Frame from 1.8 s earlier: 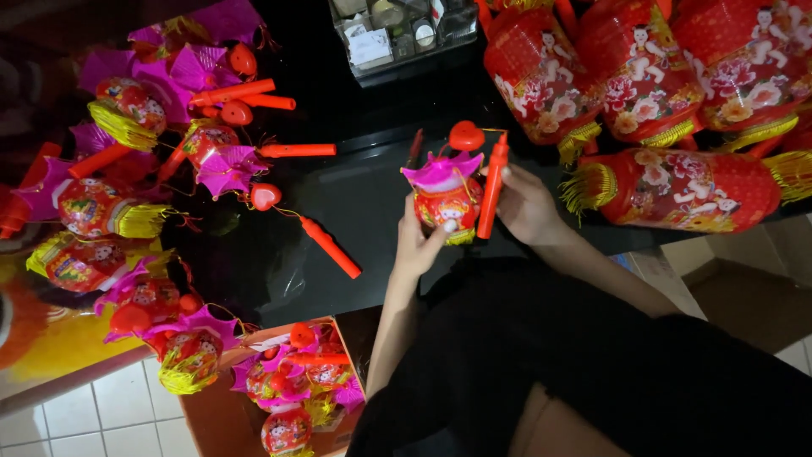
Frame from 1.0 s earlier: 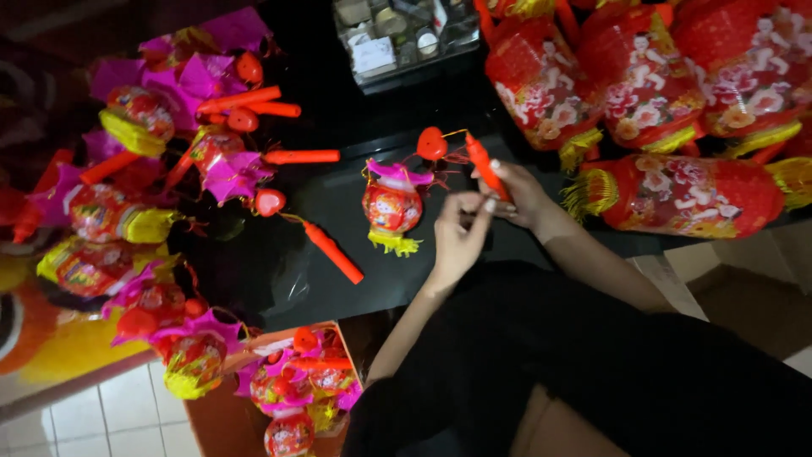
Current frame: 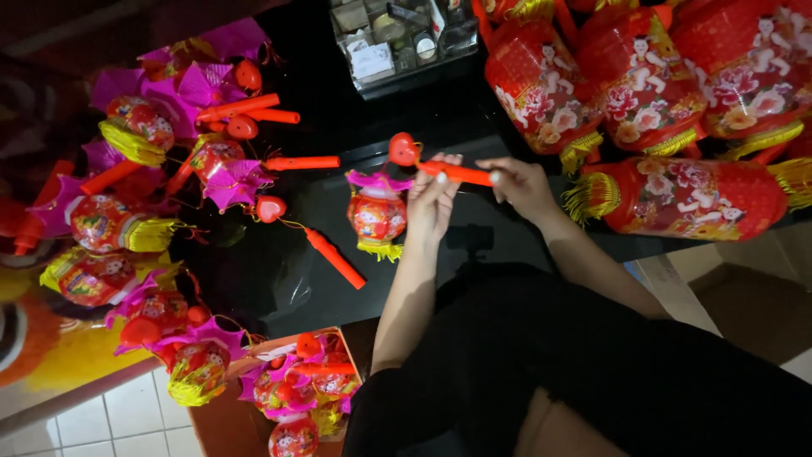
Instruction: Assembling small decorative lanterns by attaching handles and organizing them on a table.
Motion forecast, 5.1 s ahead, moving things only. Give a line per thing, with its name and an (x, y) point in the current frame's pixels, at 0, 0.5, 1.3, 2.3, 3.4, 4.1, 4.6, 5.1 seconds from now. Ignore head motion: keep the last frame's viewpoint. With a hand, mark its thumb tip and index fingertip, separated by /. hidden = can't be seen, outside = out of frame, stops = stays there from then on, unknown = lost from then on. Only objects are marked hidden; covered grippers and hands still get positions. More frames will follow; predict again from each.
small red lantern with pink canopy: (377, 213) (367, 223) (365, 224) (365, 225) (367, 223) (367, 223) (360, 231) (356, 237)
red plastic handle tube: (462, 174) (464, 171) (461, 175) (467, 185) (456, 163) (466, 194) (458, 178) (460, 151)
blue and white battery: hidden hidden hidden hidden hidden (451, 188) (442, 179) (440, 145)
left hand: (446, 174)/(442, 154) (434, 175)/(431, 157) (435, 175)/(433, 158) (430, 171)/(436, 164) (434, 166)/(463, 163) (437, 168)/(451, 164) (407, 165)/(417, 155) (431, 170)/(427, 164)
right hand: (490, 174)/(482, 164) (484, 177)/(482, 160) (488, 173)/(484, 182) (473, 193)/(477, 182) (452, 146)/(454, 147) (446, 202)/(453, 179) (449, 191)/(449, 172) (458, 156)/(461, 141)

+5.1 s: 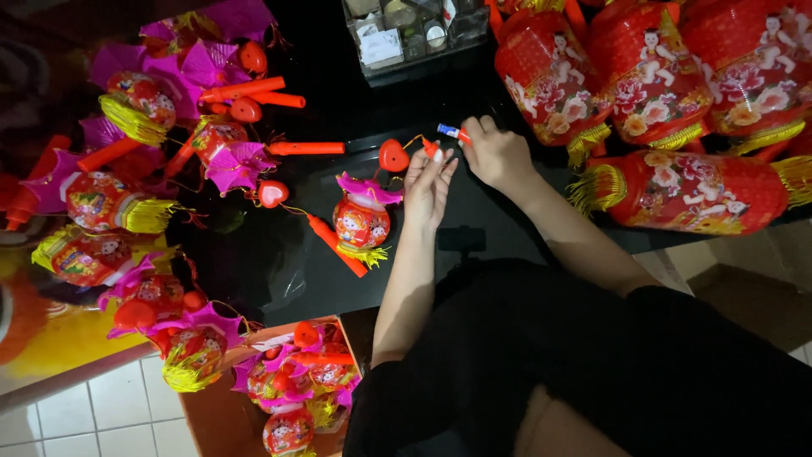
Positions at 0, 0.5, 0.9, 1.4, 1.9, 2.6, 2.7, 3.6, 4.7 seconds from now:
red plastic handle tube: (469, 138) (506, 173) (472, 173) stops
blue and white battery: (449, 131) (477, 141) stops
left hand: (439, 156)/(436, 149) (459, 161)/(455, 154) (436, 156)/(435, 148) (433, 156)/(431, 149) (436, 157)/(435, 148) (443, 158)/(440, 148) (441, 157)/(436, 148) (445, 158)/(439, 142) (446, 160)/(441, 143)
right hand: (467, 143)/(470, 128) (503, 178)/(500, 156) (479, 187)/(479, 177) (477, 185)/(477, 177) (482, 180)/(481, 169) (486, 179)/(481, 167) (485, 180)/(480, 168) (472, 182)/(481, 167) (469, 181)/(485, 164)

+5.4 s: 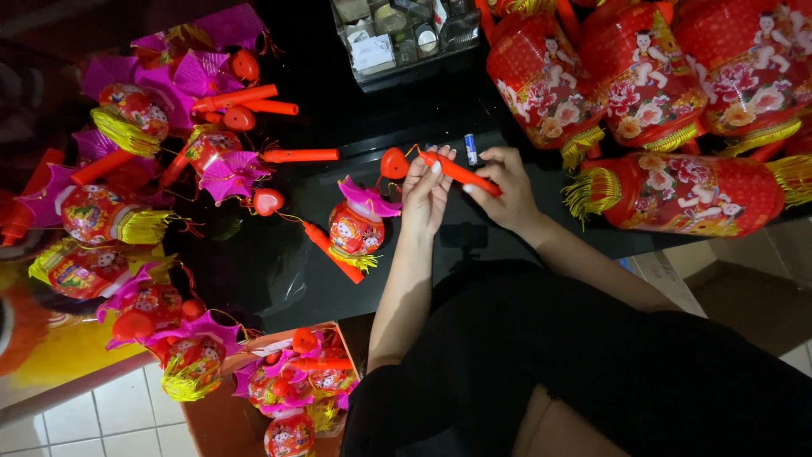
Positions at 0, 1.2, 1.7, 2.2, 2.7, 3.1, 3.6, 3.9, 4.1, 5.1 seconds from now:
small red lantern with pink canopy: (357, 227) (357, 227) (383, 210) (466, 236) (437, 220) (454, 222) (457, 222) (456, 229) (457, 222) (363, 310)
red plastic handle tube: (467, 176) (468, 177) (487, 175) (525, 158) (498, 201) (512, 186) (495, 200) (524, 240) (508, 170) (318, 237)
left hand: (440, 166)/(434, 150) (448, 171)/(441, 154) (474, 249)/(463, 195) (462, 269)/(443, 179) (424, 231)/(418, 196) (461, 261)/(440, 199) (474, 257)/(438, 208) (477, 260)/(425, 194) (469, 261)/(425, 196) (374, 346)/(342, 285)
right hand: (467, 184)/(478, 175) (466, 184)/(474, 169) (497, 190)/(492, 175) (538, 151)/(500, 155) (503, 189)/(483, 199) (487, 214)/(487, 185) (511, 239)/(496, 219) (501, 234)/(494, 208) (488, 202)/(488, 193) (363, 261)/(353, 265)

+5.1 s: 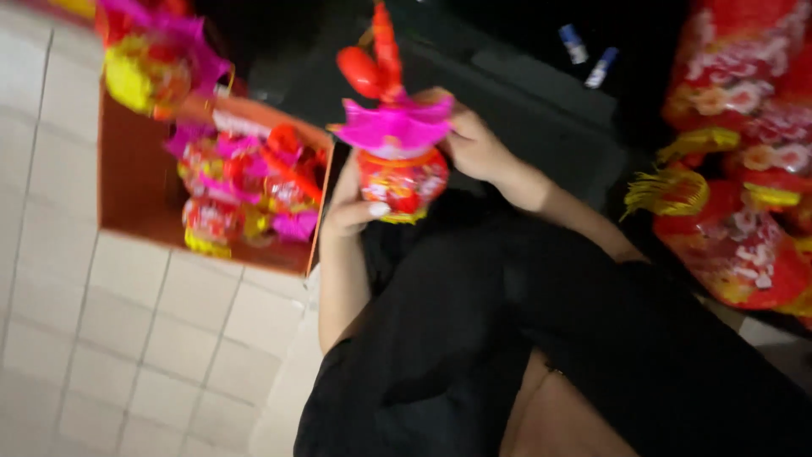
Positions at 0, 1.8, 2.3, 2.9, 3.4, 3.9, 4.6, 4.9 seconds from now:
small red lantern with pink canopy: (401, 171) (211, 175) (219, 184) (229, 181) stops
small red lantern with pink canopy: hidden hidden hidden (556, 44) (548, 49) (513, 65) (541, 80) (563, 62)
left hand: (383, 216)/(381, 136) (202, 147)/(169, 163) (219, 155)/(191, 173) (407, 127)/(344, 28) (536, 106)/(545, 37) (465, 53)/(498, 48) (520, 105)/(548, 72) (531, 62)/(538, 92)

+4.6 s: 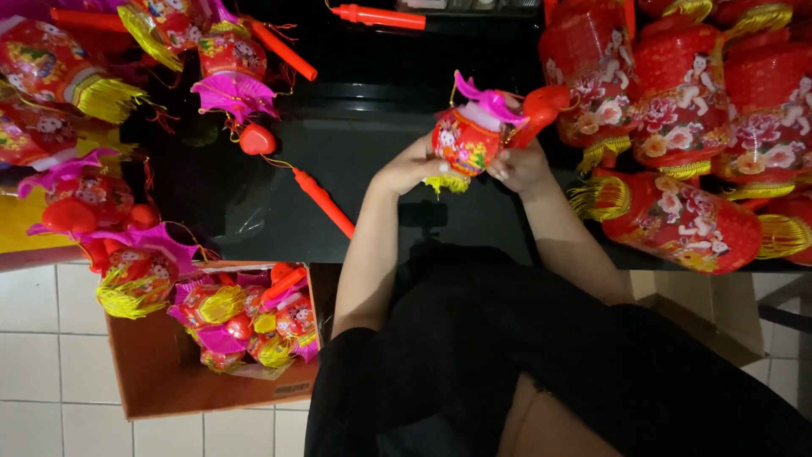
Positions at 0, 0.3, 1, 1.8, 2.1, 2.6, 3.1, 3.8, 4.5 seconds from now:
small red lantern with pink canopy: (467, 140) (478, 124) (470, 144) (485, 150) (481, 148) (494, 165) (478, 163) (468, 161) (463, 166)
left hand: (453, 170)/(469, 133) (450, 133)/(468, 150) (471, 199)/(479, 151) (487, 202)/(478, 170) (481, 187)/(468, 163) (470, 146)/(465, 140) (492, 186)/(462, 131) (473, 188)/(454, 168) (468, 225)/(422, 138)
right hand: (501, 154)/(496, 145) (527, 148)/(515, 143) (539, 138)/(512, 135) (545, 131)/(521, 90) (536, 130)/(514, 94) (561, 142)/(547, 120) (509, 132)/(504, 126) (488, 146)/(490, 138) (489, 147)/(488, 149)

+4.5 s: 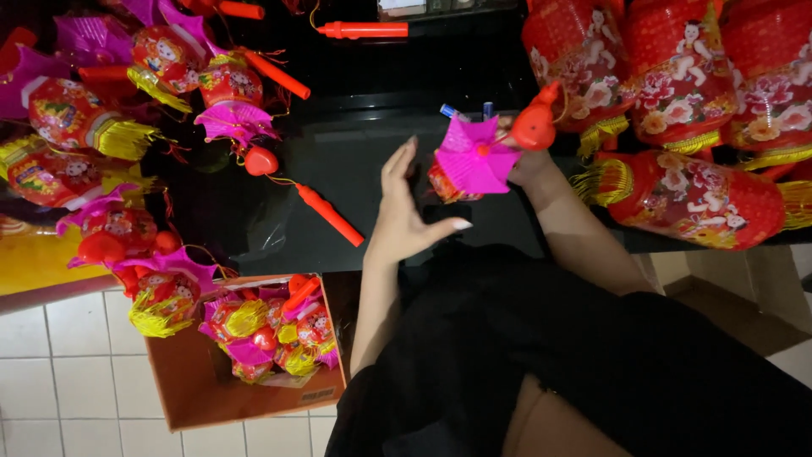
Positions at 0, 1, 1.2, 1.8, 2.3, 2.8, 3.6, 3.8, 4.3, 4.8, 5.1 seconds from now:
small red lantern with pink canopy: (467, 168) (432, 169) (439, 161) (428, 150) (426, 130) (451, 159) (458, 158) (480, 177) (458, 172) (466, 169) (440, 143)
left hand: (466, 226)/(413, 145) (443, 196)/(417, 148) (468, 195)/(412, 139) (469, 180)/(411, 136) (457, 161)/(433, 136) (446, 177)/(447, 140) (460, 192)/(448, 143) (481, 213)/(475, 152) (420, 150)/(460, 153) (493, 212)/(462, 146) (472, 176)/(427, 112)
right hand: (491, 145)/(490, 148) (489, 168)/(480, 165) (482, 178)/(479, 107) (491, 155)/(486, 150) (504, 156)/(499, 158) (498, 124)/(505, 130) (522, 156)/(510, 140) (524, 168)/(516, 111) (499, 153)/(510, 149) (489, 144)/(500, 141) (497, 149)/(497, 141)

